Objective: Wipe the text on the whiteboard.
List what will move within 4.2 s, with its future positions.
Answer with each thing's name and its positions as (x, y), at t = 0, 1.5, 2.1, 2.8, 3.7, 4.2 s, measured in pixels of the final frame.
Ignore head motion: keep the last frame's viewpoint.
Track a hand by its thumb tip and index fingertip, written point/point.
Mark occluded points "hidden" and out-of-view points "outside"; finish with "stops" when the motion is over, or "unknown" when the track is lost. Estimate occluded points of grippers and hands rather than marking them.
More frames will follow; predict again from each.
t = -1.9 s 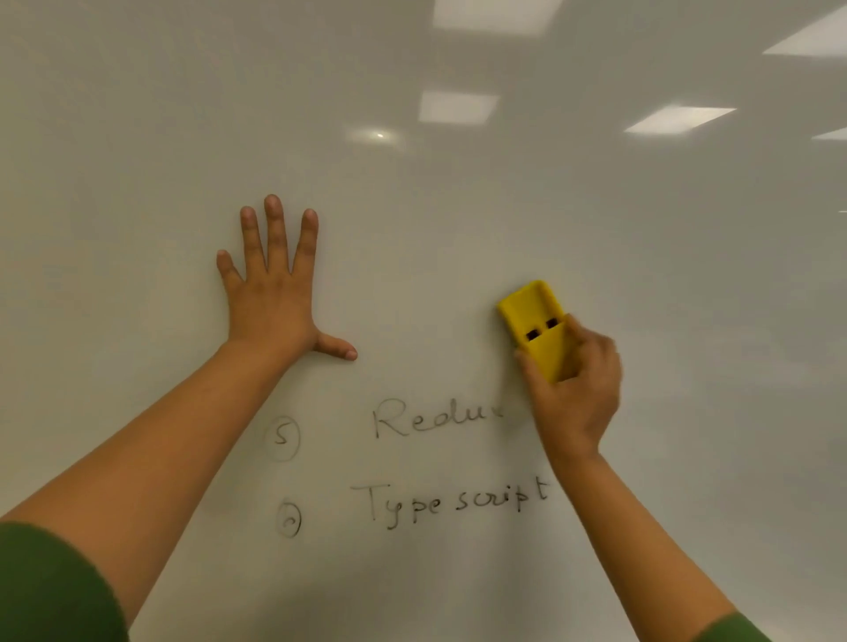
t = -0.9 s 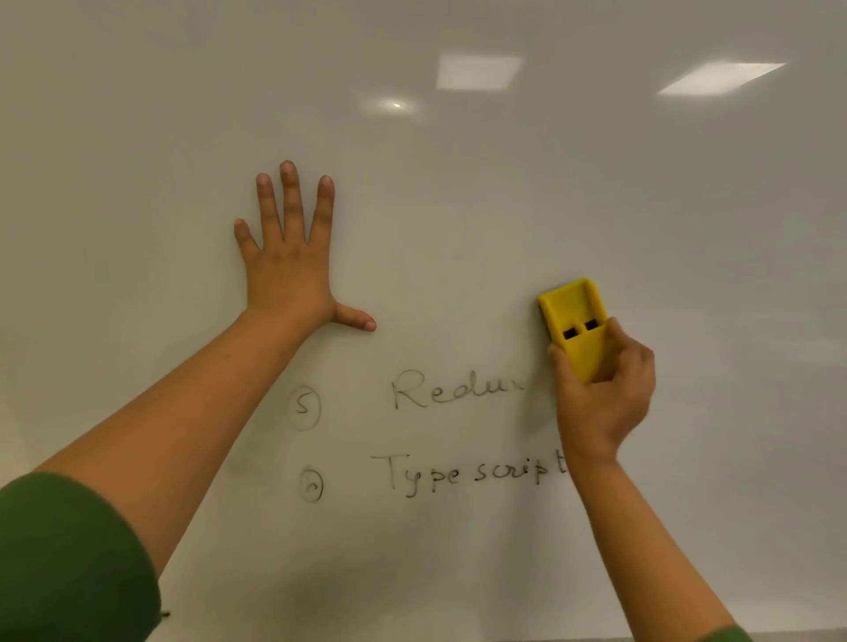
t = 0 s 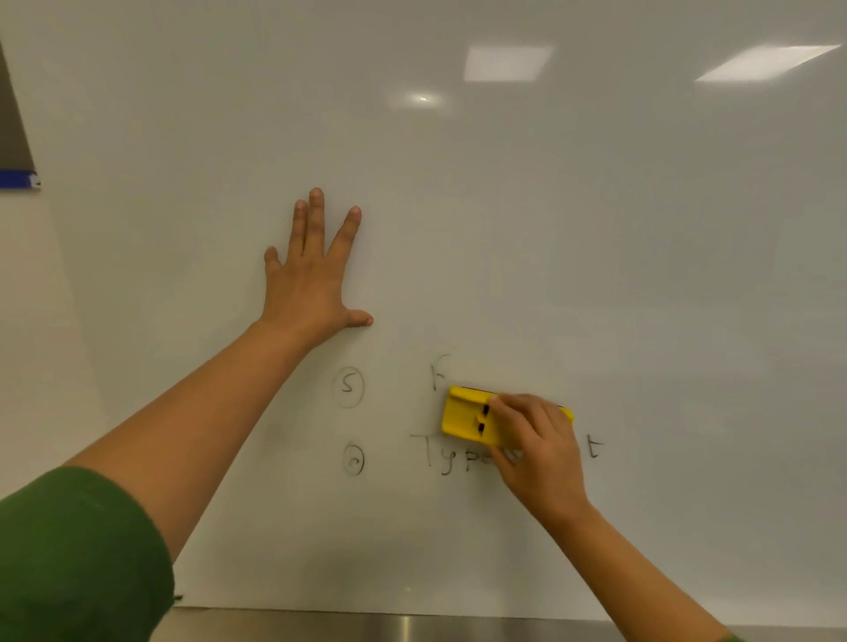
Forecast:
yellow whiteboard eraser: (504, 421) (398, 401) (372, 417) (362, 453) (312, 453) (314, 433)
left hand: (374, 320)/(349, 203) (315, 344)/(332, 226) (300, 350)/(322, 234) stops
right hand: (494, 443)/(495, 402) (392, 425)/(382, 382) (368, 440)/(353, 398) (365, 482)/(338, 443) (305, 470)/(288, 439) (305, 446)/(291, 413)

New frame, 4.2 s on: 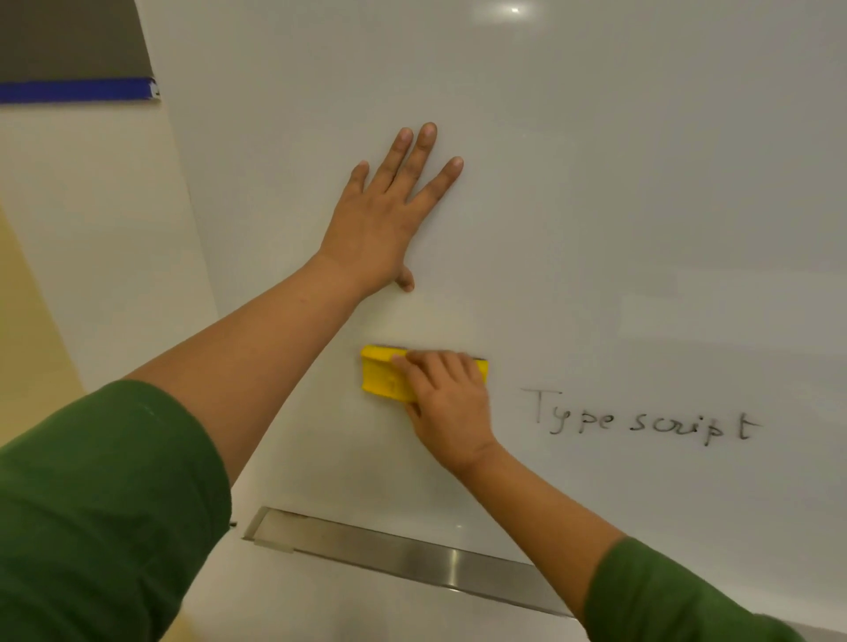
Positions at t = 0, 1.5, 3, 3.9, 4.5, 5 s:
yellow whiteboard eraser: (423, 377) (556, 419) (576, 467) (787, 414) outside (664, 504)
left hand: (412, 285)/(452, 150) (460, 390)/(449, 277) (496, 453)/(449, 329) (495, 458)/(448, 331) (494, 453)/(449, 330) (491, 452)/(451, 332)
right hand: (413, 390)/(402, 354) (532, 445)/(572, 414) (556, 485)/(562, 434) (743, 415)/(842, 403) (835, 428)/outside (650, 513)/(645, 473)

